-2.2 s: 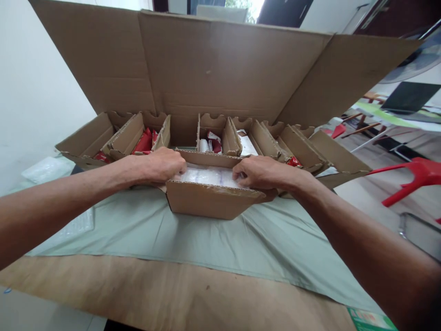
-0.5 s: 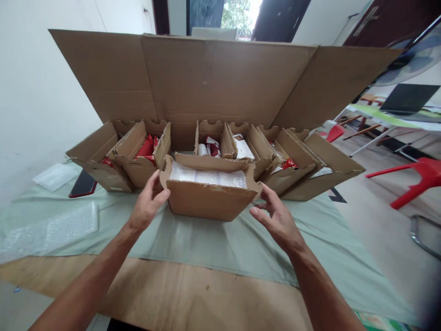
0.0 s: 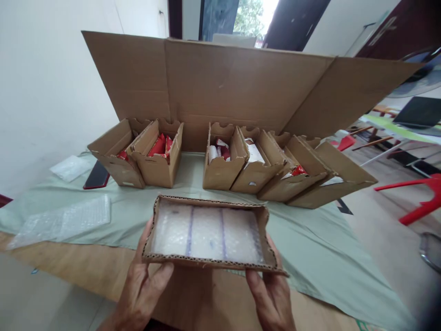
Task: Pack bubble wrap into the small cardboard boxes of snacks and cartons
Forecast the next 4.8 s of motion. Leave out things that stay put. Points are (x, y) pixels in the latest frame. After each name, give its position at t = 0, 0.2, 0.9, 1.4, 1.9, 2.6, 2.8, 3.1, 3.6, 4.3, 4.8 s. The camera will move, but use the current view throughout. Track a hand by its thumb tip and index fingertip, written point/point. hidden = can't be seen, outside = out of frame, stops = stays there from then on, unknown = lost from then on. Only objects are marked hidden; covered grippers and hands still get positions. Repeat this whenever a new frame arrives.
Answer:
small cardboard box of white cartons: (208, 235) (177, 215) (167, 199) (178, 191) (187, 168) (192, 157) (192, 153) stops
bubble wrap lining: (207, 233) (176, 209) (165, 194) (179, 186) (189, 159) (194, 146) (193, 142) stops
large bubble wrap sheet: (65, 221) (65, 221) (65, 221) (65, 221) (65, 221) (65, 221) (65, 221) (65, 221) (68, 216) (146, 223) (186, 226)
left hand: (169, 248)/(152, 211) (144, 240)/(125, 208) (170, 254)/(140, 225) (188, 260)/(166, 227) (203, 212)/(185, 188) (198, 193)/(185, 172) (199, 190)/(186, 169) (164, 211)/(165, 193) (75, 221)/(72, 218) (206, 283)/(204, 244) (167, 218)/(177, 208)
right hand: (248, 255)/(260, 222) (220, 222)/(225, 190) (205, 180)/(207, 167) (205, 188)/(201, 173) (205, 199)/(203, 190) (202, 199)/(201, 191) (201, 198)/(201, 191) (202, 196)/(202, 190) (197, 195)/(198, 189) (179, 242)/(184, 216) (227, 243)/(232, 252)

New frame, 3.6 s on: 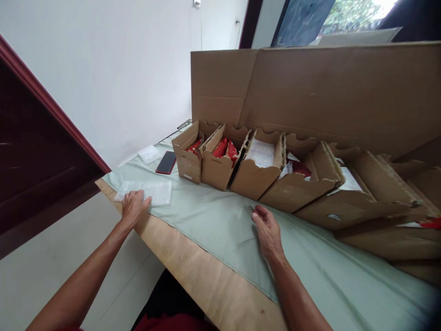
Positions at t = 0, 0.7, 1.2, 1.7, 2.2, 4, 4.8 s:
large bubble wrap sheet: (146, 192) (209, 221) (241, 239) (254, 250) (252, 259) (348, 299) (348, 299)
small cardboard box of red snack bags: (223, 157) (223, 157) (223, 157) (223, 157) (223, 157) (248, 215) (234, 205)
left hand: (149, 197)/(147, 194) (268, 312)/(269, 268) (218, 222)/(229, 216) (231, 228)/(234, 234) (221, 281)/(226, 273) (279, 276)/(301, 273) (185, 199)/(193, 188)
right hand: (253, 211)/(254, 204) (234, 252)/(239, 227) (291, 279)/(294, 293) (282, 270)/(282, 245) outside/(320, 321) outside/(391, 330) unknown

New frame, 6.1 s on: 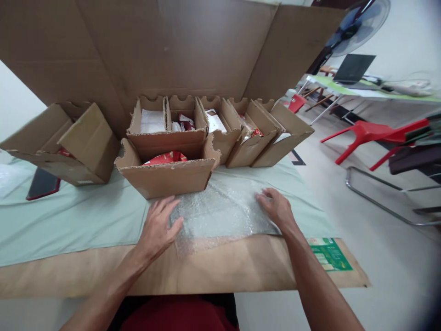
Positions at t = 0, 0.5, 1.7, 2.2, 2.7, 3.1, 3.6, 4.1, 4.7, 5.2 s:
large bubble wrap sheet: (220, 213) (259, 243) (220, 304) (186, 271) (191, 269) (184, 228) (183, 223) (181, 230) (193, 300) (166, 276)
left hand: (179, 216)/(181, 202) (180, 235)/(182, 216) (146, 278)/(152, 269) (132, 260)/(130, 231) (133, 265)/(128, 276) (129, 226)/(120, 204) (162, 264)/(170, 242) (128, 244)/(128, 244) (191, 219)/(199, 206) outside/(180, 281)
right hand: (257, 195)/(262, 196) (323, 223)/(342, 210) (307, 303)/(278, 292) (263, 272)/(253, 251) (246, 261)/(247, 260) (237, 219)/(244, 205) (220, 238)/(215, 226) (232, 231)/(237, 233) outside outside/(176, 302)

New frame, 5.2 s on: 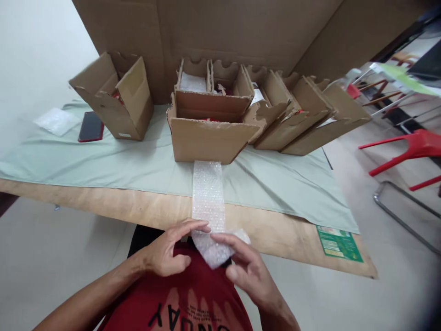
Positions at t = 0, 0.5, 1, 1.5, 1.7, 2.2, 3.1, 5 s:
large bubble wrap sheet: (209, 211) (207, 200) (206, 196) (207, 191) (207, 197) (210, 187) (239, 186) (242, 167)
small cardboard box of red snack bags: (210, 128) (210, 128) (210, 128) (210, 128) (210, 128) (210, 128) (210, 128) (219, 171)
left hand: (191, 257)/(211, 225) (191, 215)/(194, 197) (190, 222)/(199, 217) (193, 208)/(195, 192) (192, 215)/(200, 204) (189, 197)/(187, 186) (184, 161)/(187, 129) (179, 189)/(175, 172)
right hand: (226, 265)/(210, 235) (212, 238)/(208, 223) (216, 220)/(209, 218) (212, 215)/(204, 208) (216, 213)/(211, 205) (218, 199)/(213, 191) (253, 184)/(248, 174) (243, 188)/(241, 182)

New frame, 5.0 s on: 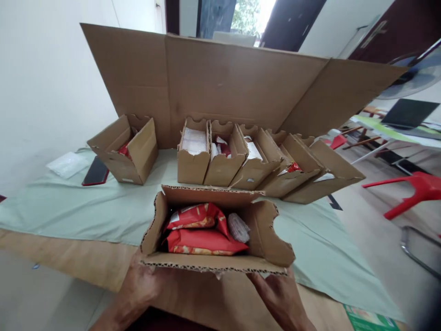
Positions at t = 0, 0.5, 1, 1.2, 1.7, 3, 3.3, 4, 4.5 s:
large bubble wrap sheet: (238, 227) (217, 219) (192, 225) (194, 222) hidden hidden hidden hidden hidden
small cardboard box of red snack bags: (214, 232) (194, 221) (175, 208) (178, 208) (156, 164) (158, 145) stops
small cardboard box of mixed snack packets: (126, 150) (126, 150) (126, 150) (126, 150) (126, 150) (126, 150) (124, 148) (102, 193) (134, 203)
left hand: (170, 251)/(168, 227) (160, 249)/(148, 221) (133, 208)/(128, 189) (147, 224)/(133, 199) (132, 182)/(127, 170) (144, 184)/(135, 167) (107, 155)/(110, 143) (166, 228)/(164, 218) (72, 192)/(103, 188)
right hand: (241, 254)/(239, 243) (223, 244)/(226, 231) (217, 245)/(218, 224) (200, 231)/(200, 225) (171, 210)/(181, 185) (183, 219)/(177, 217) (184, 219)/(176, 216) unknown

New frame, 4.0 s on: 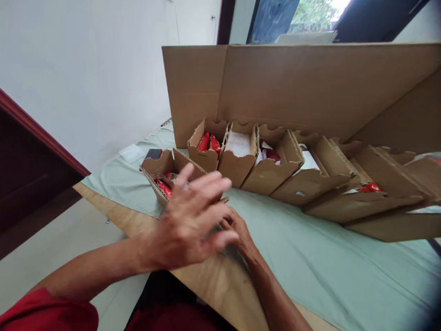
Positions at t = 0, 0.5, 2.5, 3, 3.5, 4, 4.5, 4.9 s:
small cardboard box of mixed snack packets: (172, 179) (183, 194) (253, 190) stops
small bubble wrap sheet: (130, 153) (130, 153) (132, 153) (149, 171) (210, 240) (251, 257) (230, 249) (232, 260)
left hand: (220, 219)/(220, 210) (143, 176)/(159, 177) (142, 156)/(138, 153) unknown

